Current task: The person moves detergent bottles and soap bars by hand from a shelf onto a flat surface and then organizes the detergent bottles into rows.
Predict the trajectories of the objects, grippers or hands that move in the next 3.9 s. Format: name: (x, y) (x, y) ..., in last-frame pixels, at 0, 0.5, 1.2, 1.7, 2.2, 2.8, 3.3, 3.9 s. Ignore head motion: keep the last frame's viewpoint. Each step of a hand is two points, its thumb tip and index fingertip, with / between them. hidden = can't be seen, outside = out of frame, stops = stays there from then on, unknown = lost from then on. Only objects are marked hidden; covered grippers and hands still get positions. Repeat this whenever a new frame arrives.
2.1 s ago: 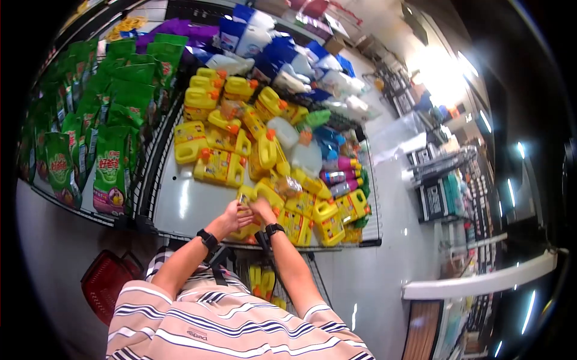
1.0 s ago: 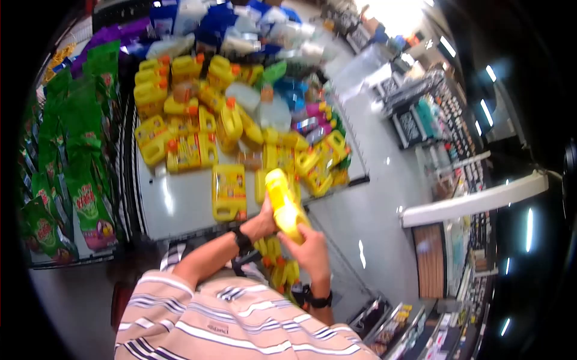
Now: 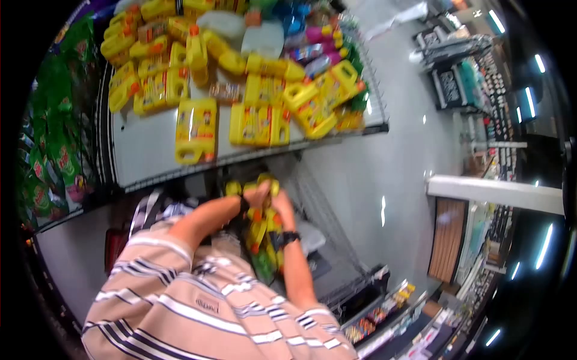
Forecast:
yellow detergent bottle with orange cap: (196, 130) (196, 130) (196, 130) (197, 128) (193, 124) (166, 133) (255, 192) (290, 202)
left hand: (269, 200)/(275, 188) (258, 168)/(259, 173) (157, 106)/(163, 102) (136, 119)/(139, 121) (146, 121)/(153, 121) (157, 112)/(173, 113) (252, 159)/(265, 172) (288, 187)/(290, 195)
right hand: (267, 189)/(270, 191) (260, 186)/(266, 185) (254, 168)/(270, 157) (176, 166)/(182, 159) (171, 157)/(185, 148) (127, 156)/(146, 151) (232, 203)/(248, 214) (288, 201)/(296, 200)

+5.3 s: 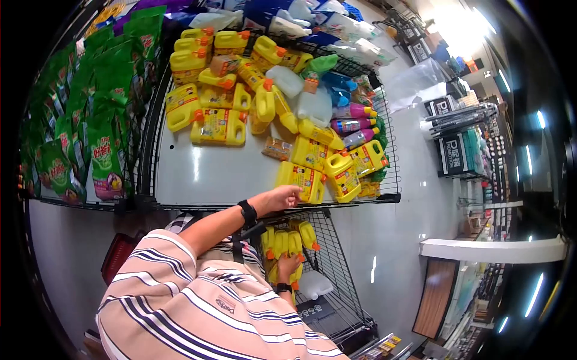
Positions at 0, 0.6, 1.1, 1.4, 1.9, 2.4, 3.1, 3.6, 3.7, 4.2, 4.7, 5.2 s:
yellow detergent bottle with orange cap: (182, 107) (182, 107) (183, 106) (182, 106) (181, 83) (181, 73) stops
soap bar in green and orange wrapper: (225, 65) (225, 65) (225, 65) (225, 65) (225, 65) (225, 65) (227, 61) (219, 113) (215, 139) (214, 163) (260, 146) (277, 143)
left hand: (301, 188)/(298, 192) (188, 124)/(189, 126) (178, 123)/(183, 123) (174, 119)/(180, 119) (168, 72)/(178, 79) (169, 60)/(183, 64) (167, 110)/(179, 114) (134, 128)/(146, 124) (140, 132)/(153, 130) (200, 142)/(211, 143) (188, 139)/(193, 141) (161, 150)/(166, 153)
right hand: (284, 251)/(294, 251) (241, 170)/(250, 165) (179, 131)/(176, 117) (179, 128)/(177, 119) (184, 77)/(179, 64) (185, 73)/(186, 53) (204, 69)/(214, 61) (214, 113)/(216, 106) (211, 137)/(220, 132) (226, 157)/(225, 155) (264, 139)/(269, 140) (289, 138)/(301, 137)

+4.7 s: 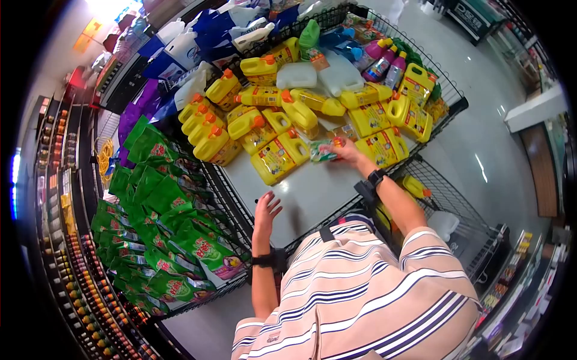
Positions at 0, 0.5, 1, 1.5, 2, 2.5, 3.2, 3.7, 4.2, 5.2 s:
soap bar in green and orange wrapper: (325, 149) (337, 133) stops
yellow detergent bottle with orange cap: (280, 157) (280, 157) (277, 156) (251, 177) (241, 189) (240, 183) (225, 157) (218, 159) stops
yellow detergent bottle with orange cap: (246, 126) (246, 126) (246, 126) (246, 126) (246, 126) (246, 126) (246, 126) (246, 125) (270, 156) (247, 180)
yellow detergent bottle with orange cap: (267, 130) (267, 130) (267, 130) (267, 130) (267, 130) (267, 130) (267, 130) (267, 130) (302, 151) (304, 179)
left hand: (266, 194)/(271, 189) (252, 216)/(257, 213) (253, 207)/(259, 204) (247, 193)/(240, 188) (244, 199)/(230, 184) (235, 188)/(229, 175) (221, 159)/(213, 145) (227, 157)/(218, 141) (287, 182)/(278, 158) (237, 187)/(228, 178)
right hand: (326, 145)/(329, 139) (343, 123)/(352, 114) (288, 145)/(291, 141) (256, 172)/(262, 163) (241, 194)/(243, 196) (249, 163)/(230, 180) (246, 136)/(238, 146) (252, 122)/(245, 123) (288, 159)/(279, 168) (249, 163)/(238, 175)

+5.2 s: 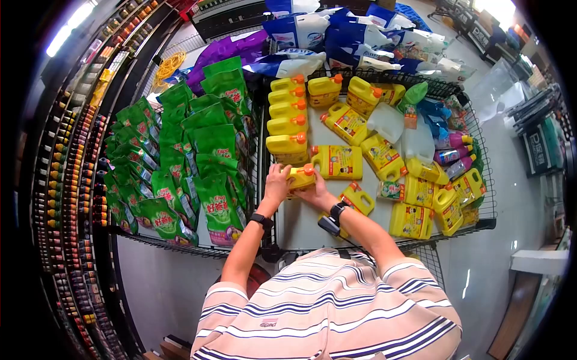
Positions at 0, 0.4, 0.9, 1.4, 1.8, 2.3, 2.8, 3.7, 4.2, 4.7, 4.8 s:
yellow detergent bottle with orange cap: (300, 177) (292, 159) stops
yellow detergent bottle with orange cap: (350, 209) (350, 209) (350, 209) (337, 223) (316, 233) (309, 232) (287, 187) (290, 178) stops
yellow detergent bottle with orange cap: (338, 162) (338, 162) (338, 162) (338, 162) (338, 162) (338, 162) (338, 162) (337, 162) (340, 170) (336, 202) (333, 200)
left hand: (291, 178)/(290, 166) (283, 168)/(282, 148) (310, 186)/(314, 170) (355, 207)/(348, 212) (322, 232)/(306, 225) (317, 230)/(301, 216) (291, 184)/(296, 176) (292, 187)/(293, 167) (308, 210)/(310, 197) (325, 206)/(322, 202) (317, 204)/(313, 199)
right hand: (313, 166)/(296, 169) (310, 148)/(291, 146) (364, 197)/(366, 188) (360, 202)/(355, 211) (329, 220)/(320, 225) (311, 206)/(295, 222) (314, 177)/(292, 181) (324, 182)/(321, 164) (324, 199)/(325, 188) (323, 230)/(326, 230) (316, 225)/(315, 226)

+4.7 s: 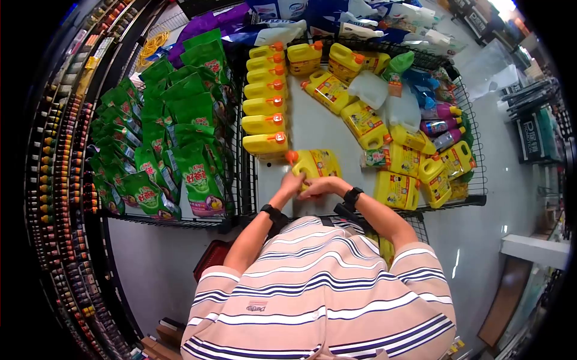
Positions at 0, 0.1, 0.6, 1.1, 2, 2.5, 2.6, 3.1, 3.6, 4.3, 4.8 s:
yellow detergent bottle with orange cap: (316, 167) (312, 165) (308, 177) (276, 167) (264, 164) stops
yellow detergent bottle with orange cap: (365, 124) (365, 124) (365, 124) (365, 124) (365, 124) (366, 123) (366, 123) (363, 128) (351, 136) (287, 207) (286, 208)
left hand: (304, 171)/(301, 168) (296, 169)/(291, 164) (295, 176)/(291, 168) (261, 167)/(268, 155) (281, 166)/(295, 145) (312, 167)/(321, 154) (310, 172)/(318, 159) (305, 182)/(309, 168) (301, 195)/(301, 182) (285, 208)/(281, 188) (274, 209)/(276, 198)
right hand: (300, 195)/(304, 195) (292, 189)/(293, 191) (322, 171)/(310, 186) (279, 157)/(264, 162) (335, 153)/(328, 159) (361, 138)/(365, 134) (360, 143)/(365, 136) (352, 150)/(363, 133) (339, 169)/(341, 164) (289, 204)/(284, 201) (314, 179)/(320, 179)

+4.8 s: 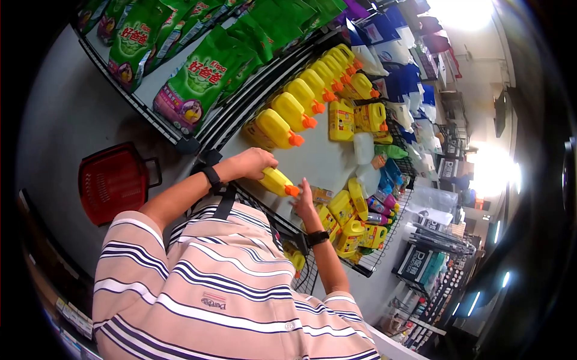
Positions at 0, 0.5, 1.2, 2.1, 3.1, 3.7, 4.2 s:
yellow detergent bottle with orange cap: (277, 182) (274, 170) (270, 146) (265, 143) stops
yellow detergent bottle with orange cap: (341, 121) (341, 121) (341, 121) (346, 121) (344, 186) (282, 190) (269, 191)
left hand: (261, 172)/(272, 165) (261, 158)/(267, 154) (261, 139)/(275, 127) (345, 106)/(344, 103) (343, 189)/(346, 190) (270, 177)/(276, 172) (275, 185)/(268, 181)
right hand: (303, 175)/(299, 176) (288, 164)/(270, 161) (281, 145)/(267, 139) (344, 133)/(338, 135) (336, 183)/(320, 176) (286, 185)/(276, 182) (264, 168)/(254, 169)

